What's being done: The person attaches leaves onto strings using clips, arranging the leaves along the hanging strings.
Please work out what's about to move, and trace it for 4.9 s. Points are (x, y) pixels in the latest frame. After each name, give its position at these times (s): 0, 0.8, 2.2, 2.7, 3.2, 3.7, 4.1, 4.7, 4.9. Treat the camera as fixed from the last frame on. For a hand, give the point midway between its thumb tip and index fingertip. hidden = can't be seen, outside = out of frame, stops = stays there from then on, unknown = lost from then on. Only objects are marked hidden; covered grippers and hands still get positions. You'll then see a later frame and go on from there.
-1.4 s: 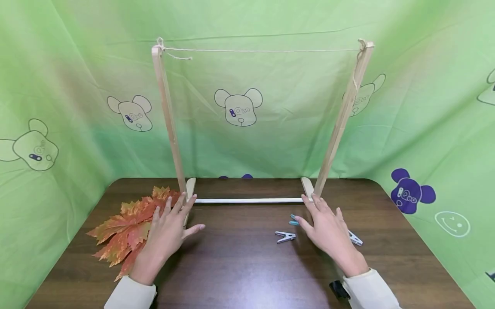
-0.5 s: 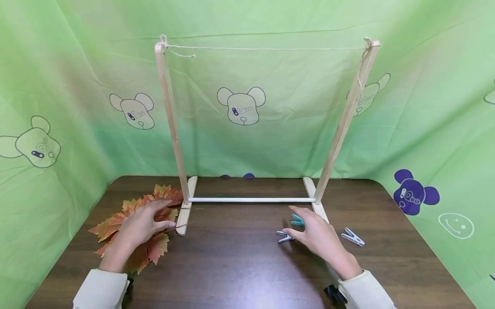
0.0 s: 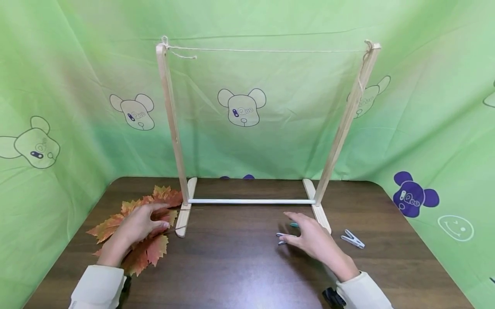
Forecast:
orange maple leaf: (117, 227) (117, 227) (119, 227) (127, 232) (130, 231) (137, 229) (146, 227) (153, 226) (159, 223)
lavender clothespin: (283, 238) (283, 238) (285, 237) (284, 235) (281, 229) (280, 219) (279, 211) (278, 201) (278, 198)
left hand: (183, 214) (180, 217) (176, 217) (176, 214) (179, 207) (183, 198) (190, 191) (200, 181) (206, 176)
right hand: (296, 225) (293, 233) (295, 241) (295, 239) (291, 231) (287, 219) (288, 213) (289, 202) (289, 199)

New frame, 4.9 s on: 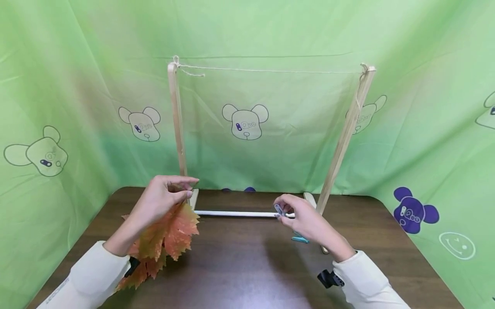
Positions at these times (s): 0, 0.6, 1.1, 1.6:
orange maple leaf: (166, 230) (186, 213) (197, 193) (209, 168)
lavender clothespin: (279, 210) (275, 194) (270, 173) (263, 153)
left hand: (208, 188) (221, 166) (224, 144) (227, 121)
right hand: (290, 212) (286, 195) (281, 174) (274, 155)

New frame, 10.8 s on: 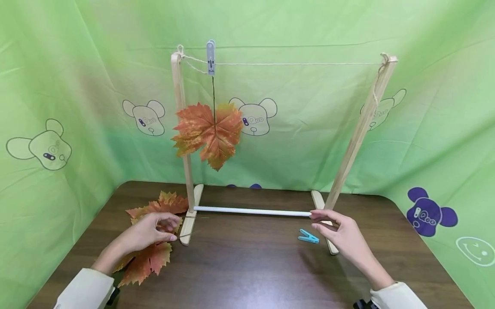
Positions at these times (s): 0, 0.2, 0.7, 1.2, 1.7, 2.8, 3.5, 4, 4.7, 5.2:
orange maple leaf: (145, 257) (145, 257) (145, 257) (145, 257) (145, 257) (142, 257) (144, 257) (147, 258) (156, 259) (169, 255)
turquoise clothespin: (309, 237) (309, 237) (309, 237) (309, 237) (309, 237) (306, 235) (304, 234) (303, 232) (301, 224) (298, 214)
left hand: (193, 230) (195, 232) (196, 235) (198, 236) (199, 236) (196, 236) (197, 237) (198, 235) (205, 227) (221, 219)
right hand: (324, 218) (324, 220) (319, 225) (319, 229) (319, 230) (316, 234) (313, 238) (312, 237) (309, 227) (305, 216)

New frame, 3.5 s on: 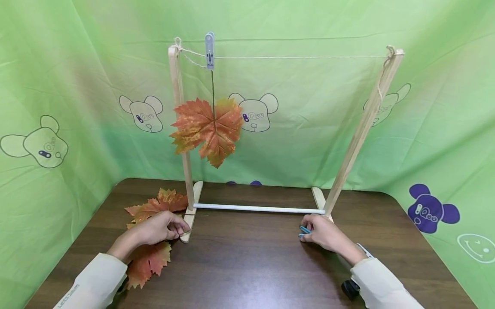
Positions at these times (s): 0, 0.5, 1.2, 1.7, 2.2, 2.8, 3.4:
orange maple leaf: (143, 256) (147, 257) (155, 257) (168, 253) (189, 242) (214, 214) (232, 187)
turquoise clothespin: (305, 231) (304, 230) (302, 221) (299, 211) (295, 203) (294, 190) (291, 173)
left hand: (196, 235) (198, 233) (205, 225) (221, 217) (237, 204) (256, 175) (266, 146)
right hand: (313, 235) (313, 235) (310, 224) (306, 213) (303, 205) (304, 191) (301, 175)

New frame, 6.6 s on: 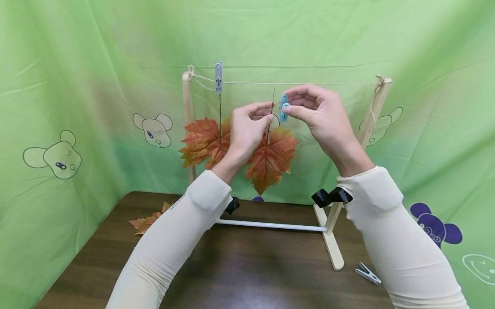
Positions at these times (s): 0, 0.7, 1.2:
turquoise clothespin: (284, 107) (283, 84) (279, 74)
right hand: (295, 103) (296, 75) (293, 65)

